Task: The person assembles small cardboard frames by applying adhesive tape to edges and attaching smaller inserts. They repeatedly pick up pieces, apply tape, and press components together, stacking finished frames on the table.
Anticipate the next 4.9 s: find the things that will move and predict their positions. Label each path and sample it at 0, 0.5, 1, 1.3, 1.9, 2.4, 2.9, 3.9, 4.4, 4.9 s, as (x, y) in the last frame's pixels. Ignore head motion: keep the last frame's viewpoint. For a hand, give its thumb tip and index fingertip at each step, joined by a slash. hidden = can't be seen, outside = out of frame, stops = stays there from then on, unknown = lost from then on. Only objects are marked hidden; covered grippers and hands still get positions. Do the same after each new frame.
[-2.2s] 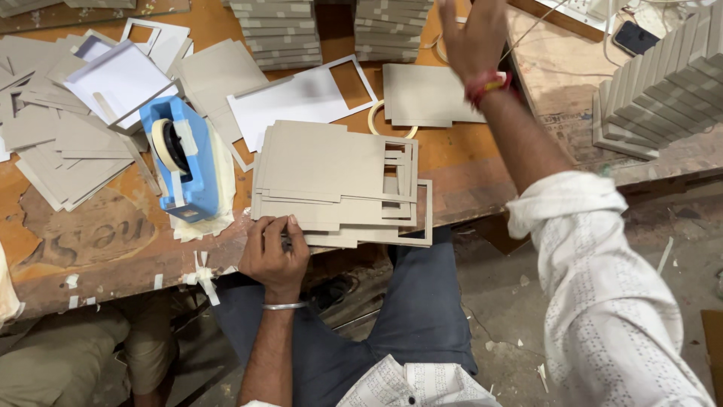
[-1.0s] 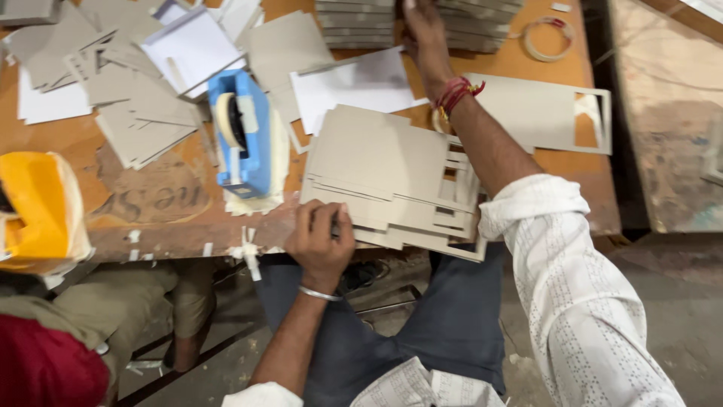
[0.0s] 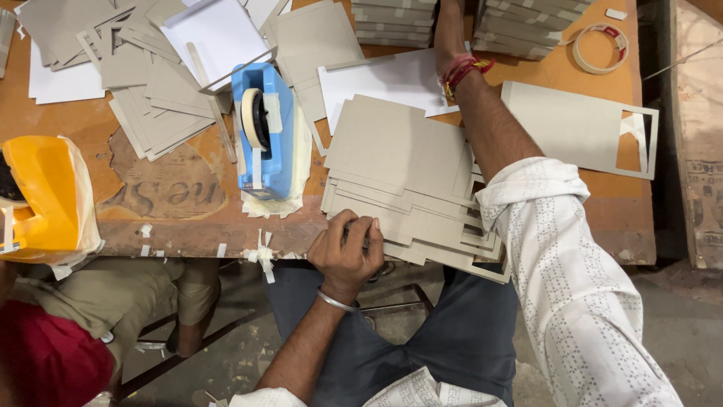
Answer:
grey cardboard box blank with window and white inner face: (320, 51) (320, 51) (320, 51) (320, 51) (320, 51) (311, 77) (270, 73) (371, 178) stops
left hand: (374, 218)/(368, 220) (374, 218)/(369, 219) (374, 220)/(369, 220) (375, 223)/(371, 223) (375, 225)/(369, 226) (373, 227)/(368, 228) (380, 236)/(355, 223) stops
right hand: outside outside (383, 100)/(399, 63) (315, 141)/(331, 132) (316, 137)/(326, 135) (314, 141)/(326, 135) (304, 126)/(315, 126) (465, 102)/(442, 81) unknown

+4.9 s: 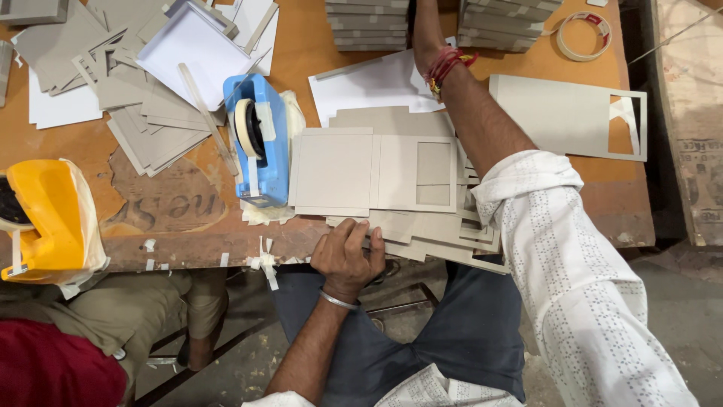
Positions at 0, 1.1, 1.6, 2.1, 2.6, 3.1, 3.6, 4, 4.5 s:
left hand: (375, 227)/(362, 220) (373, 221)/(364, 219) (375, 221)/(364, 218) (377, 225)/(359, 219) (364, 225)/(347, 212) (356, 221)/(342, 210) (356, 218)/(342, 215) (352, 217)/(340, 215) (345, 213)/(340, 215)

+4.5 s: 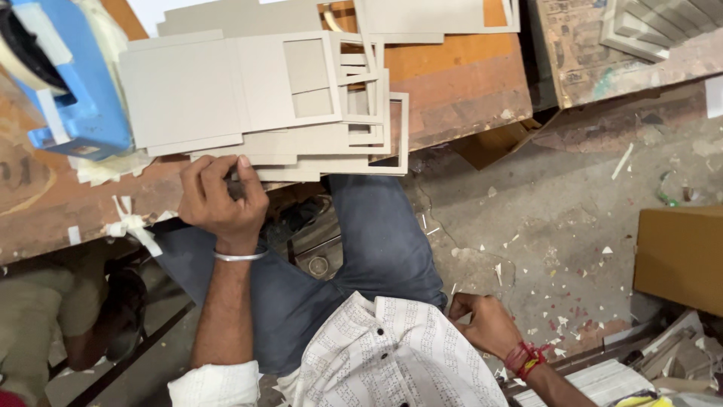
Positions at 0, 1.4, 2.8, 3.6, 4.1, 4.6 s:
left hand: (237, 154)/(232, 158) (242, 150)/(232, 156) (238, 147)/(230, 152) (235, 147)/(226, 152) (233, 143)/(228, 148) (224, 143)/(219, 146)
right hand: (441, 324)/(449, 312) (449, 340)/(451, 297) outside (711, 51)/outside (425, 158)/(431, 137) (333, 125)/(336, 112)

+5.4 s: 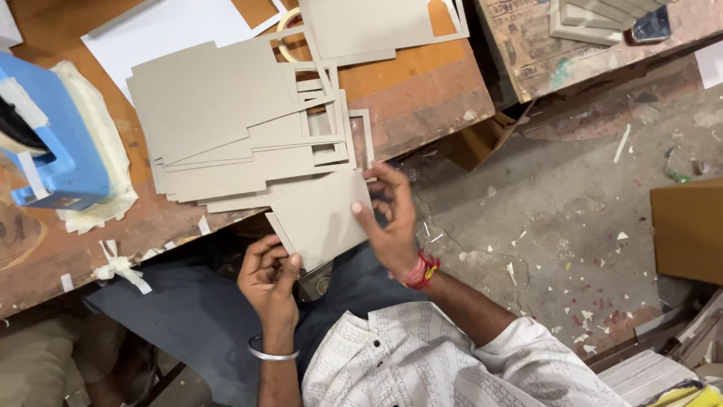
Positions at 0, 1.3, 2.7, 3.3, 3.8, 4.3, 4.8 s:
grey cardboard box blank with window and white inner face: (322, 217) (321, 257) (229, 94) (247, 99) (251, 98) (241, 90) (242, 91)
small strip of white tape: hidden hidden hidden hidden hidden (41, 166) (24, 152)
left hand: (296, 254)/(278, 239) (294, 292)/(290, 274) (262, 157)/(253, 165) (257, 159)/(238, 173) (249, 170)/(229, 166) (21, 165)/(39, 167) (35, 165)/(34, 169)
right hand: (354, 209)/(372, 170) (346, 241)/(355, 205) (273, 142)/(258, 134) (265, 169)/(268, 139) (276, 162)/(266, 142) (264, 159)/(262, 134) (262, 160)/(262, 132)

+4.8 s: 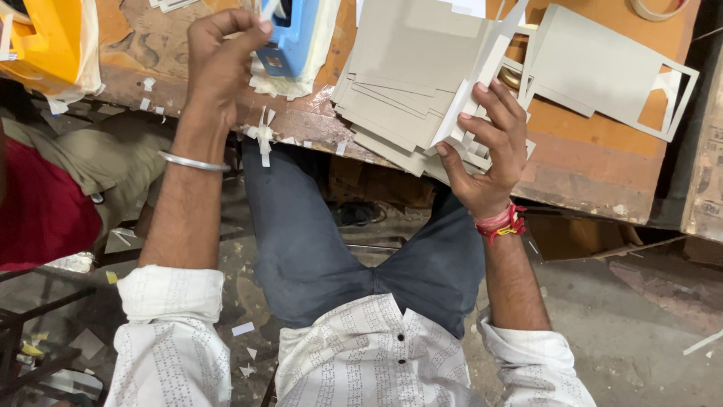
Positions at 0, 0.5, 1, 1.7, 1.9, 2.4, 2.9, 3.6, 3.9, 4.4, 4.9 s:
grey cardboard box blank with window and white inner face: (479, 75) (479, 76) (475, 76) (475, 76) (473, 75) (469, 78) (472, 80) (468, 88) (474, 88) (466, 93) (458, 93)
small strip of white tape: (269, 11) (267, 40) (264, 46) hidden hidden hidden hidden hidden (421, 68) (417, 77) (398, 89)
left hand: (268, 26)/(264, 29) (264, 63)/(264, 65) (266, 65)/(261, 67) (249, 66)/(216, 23) (258, 31)/outside (263, 42)/outside (261, 58)/(195, 5) (368, 126)/(324, 59) (445, 139)/(404, 69) (444, 136)/(405, 74) (422, 148)/(398, 95)
right hand: (434, 139)/(461, 117) (435, 138)/(460, 118) (434, 139)/(461, 118) (434, 136)/(462, 115) (434, 134)/(459, 115) (431, 137)/(457, 116) (430, 139)/(458, 118) (434, 138)/(455, 117) (435, 142)/(454, 117) (433, 146)/(449, 121) (433, 153)/(452, 121)

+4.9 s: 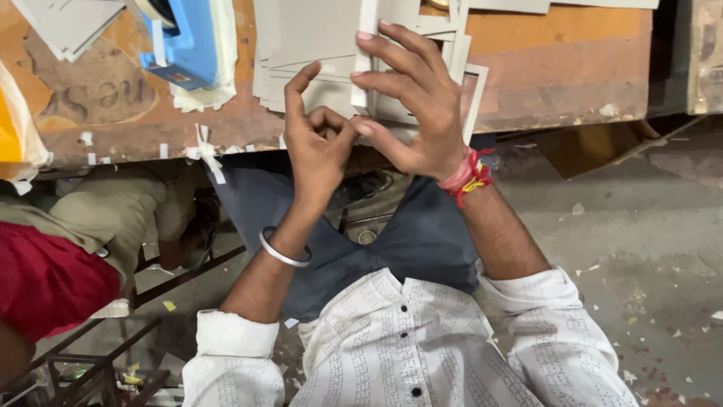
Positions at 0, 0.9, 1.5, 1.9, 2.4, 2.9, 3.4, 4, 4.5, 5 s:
grey cardboard box blank with window and white inner face: (367, 40) (408, 43) (391, 42) (373, 50) (381, 49) (378, 49) (376, 50) (371, 50) (366, 56) (377, 52)
small strip of white tape: (295, 62) (290, 86) (270, 99) (296, 72) (308, 90) (328, 121) (353, 121) hidden hidden hidden
left hand: (361, 113)/(314, 63) (310, 103)/(290, 76) (316, 135)/(264, 92) (358, 124)/(281, 75) (357, 123)/(286, 78) (343, 132)/(311, 108) (353, 126)/(298, 67) (345, 122)/(298, 79) (345, 120)/(311, 86) (353, 115)/(313, 66)
right hand: (359, 119)/(359, 79) (411, 118)/(455, 83) (373, 115)/(382, 107) (371, 132)/(374, 118) (366, 128)/(376, 113) (360, 122)/(358, 94) (359, 122)/(359, 93) (358, 120)/(355, 91) (362, 136)/(355, 93) (356, 123)/(377, 73)

